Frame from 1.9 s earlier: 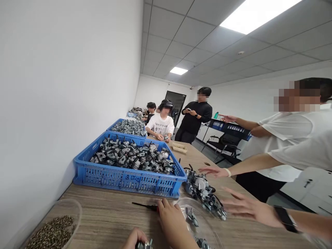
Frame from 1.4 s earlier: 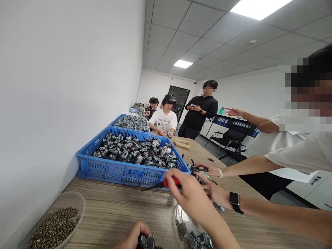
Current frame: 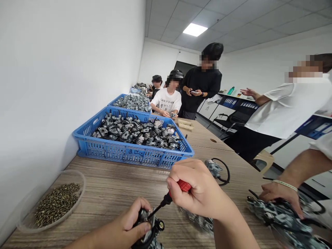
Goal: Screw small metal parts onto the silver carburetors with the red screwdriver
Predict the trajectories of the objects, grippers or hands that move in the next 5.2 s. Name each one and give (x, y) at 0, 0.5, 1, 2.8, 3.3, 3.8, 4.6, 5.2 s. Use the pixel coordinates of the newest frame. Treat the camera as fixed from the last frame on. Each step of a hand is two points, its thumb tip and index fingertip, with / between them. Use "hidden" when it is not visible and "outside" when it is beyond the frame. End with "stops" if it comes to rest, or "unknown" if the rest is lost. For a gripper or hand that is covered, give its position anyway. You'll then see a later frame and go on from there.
red-handled screwdriver: (169, 198) (170, 205) (169, 202) (168, 210) (167, 206) (163, 203) (166, 209) (165, 210)
silver carburetor with black hose: (149, 230) (150, 231) (150, 230) (150, 231) (151, 232) (150, 233) (150, 235) (149, 238)
left hand: (151, 226)/(150, 215) (151, 227)/(150, 216) (151, 225)/(150, 217) (151, 234)/(150, 218) (153, 234)/(152, 219) unknown
right hand: (167, 178)/(185, 192) (168, 184)/(189, 201) (167, 181)/(188, 195) (179, 210)/(171, 209) (175, 208)/(167, 201) (167, 200)/(163, 197) (165, 207)/(167, 200) (163, 212)/(160, 200)

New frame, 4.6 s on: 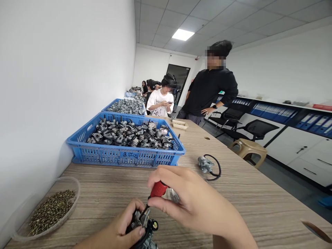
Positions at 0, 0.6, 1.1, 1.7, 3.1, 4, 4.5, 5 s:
red-handled screwdriver: (151, 200) (151, 201) (151, 202) (153, 204) (158, 205) (156, 206) (153, 203) (163, 200)
silver carburetor with black hose: (144, 230) (143, 234) (143, 233) (143, 225) (145, 224) (145, 226) (141, 231) (141, 237)
left hand: (143, 230)/(145, 216) (144, 229)/(146, 215) (144, 229)/(146, 215) (144, 231)/(148, 214) (138, 223)/(140, 214) (136, 222)/(135, 219) (140, 228)/(140, 215) (141, 230)/(149, 215)
right hand: (150, 198)/(152, 192) (148, 203)/(146, 192) (156, 203)/(148, 193) (159, 206)/(154, 199) (171, 208)/(160, 199) (158, 206)/(160, 202) (158, 204)/(153, 195) (164, 194)/(164, 191)

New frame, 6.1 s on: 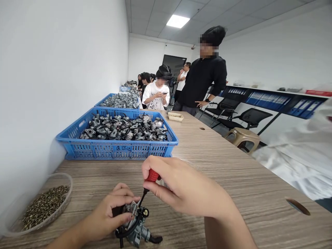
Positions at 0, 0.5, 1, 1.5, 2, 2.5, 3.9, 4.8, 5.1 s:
red-handled screwdriver: (146, 189) (145, 191) (146, 192) (146, 193) (147, 190) (150, 191) (155, 186) (152, 190) (150, 197)
left hand: (134, 216)/(143, 202) (134, 217)/(142, 201) (133, 219)/(142, 201) (133, 217)/(142, 201) (133, 218)/(142, 200) (134, 219)/(142, 201) (134, 210)/(131, 212) (132, 210)/(135, 201) (134, 210)/(138, 206)
right hand: (147, 184)/(149, 182) (139, 190)/(148, 183) (149, 192)/(142, 187) (152, 192)/(143, 187) (155, 193)/(148, 186) (153, 190)/(151, 187) (156, 187)/(154, 177) (144, 190)/(155, 180) (154, 196)/(153, 194)

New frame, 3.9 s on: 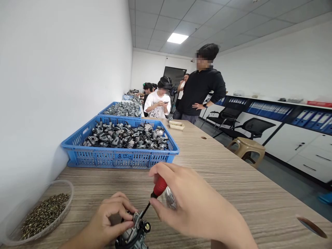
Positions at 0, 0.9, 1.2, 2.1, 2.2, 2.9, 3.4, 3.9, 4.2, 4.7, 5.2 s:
red-handled screwdriver: (154, 196) (151, 199) (149, 206) (152, 199) (150, 202) (152, 198) (153, 198) (154, 199) (153, 205) stops
silver carburetor with black hose: (133, 234) (133, 235) (134, 235) (133, 236) (134, 236) (136, 231) (137, 228) (137, 226) (137, 225) (137, 224) (137, 222)
left hand: (132, 222)/(130, 224) (131, 222)/(134, 212) (132, 222)/(137, 217) (133, 227)/(135, 217) (133, 227)/(135, 216) (134, 228)/(137, 216) (134, 229)/(137, 217) (135, 230)/(137, 217) (136, 231)/(138, 216) stops
right hand: (155, 197)/(154, 186) (144, 199)/(154, 190) (153, 206)/(152, 203) (159, 200)/(153, 194) (159, 201)/(153, 201) (152, 193)/(158, 189) (151, 192)/(160, 191) (152, 192)/(162, 192) (162, 202)/(160, 203) (163, 203)/(158, 202) (167, 202)/(159, 200)

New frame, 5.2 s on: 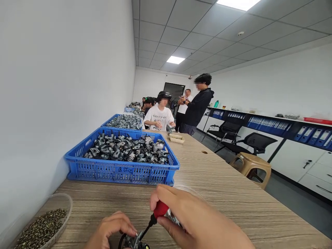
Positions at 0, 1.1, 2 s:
left hand: outside/(135, 237) outside/(134, 238) outside/(128, 242)
right hand: (165, 218)/(157, 215) (151, 225)/(149, 217) (164, 219)/(156, 212)

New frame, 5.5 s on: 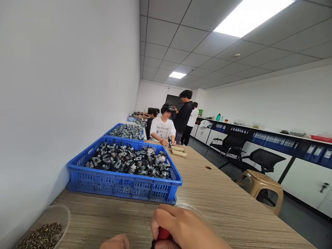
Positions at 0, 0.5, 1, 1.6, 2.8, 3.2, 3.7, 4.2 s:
red-handled screwdriver: hidden hidden (164, 235) (148, 241) (148, 247) (147, 240) (146, 248) (150, 244)

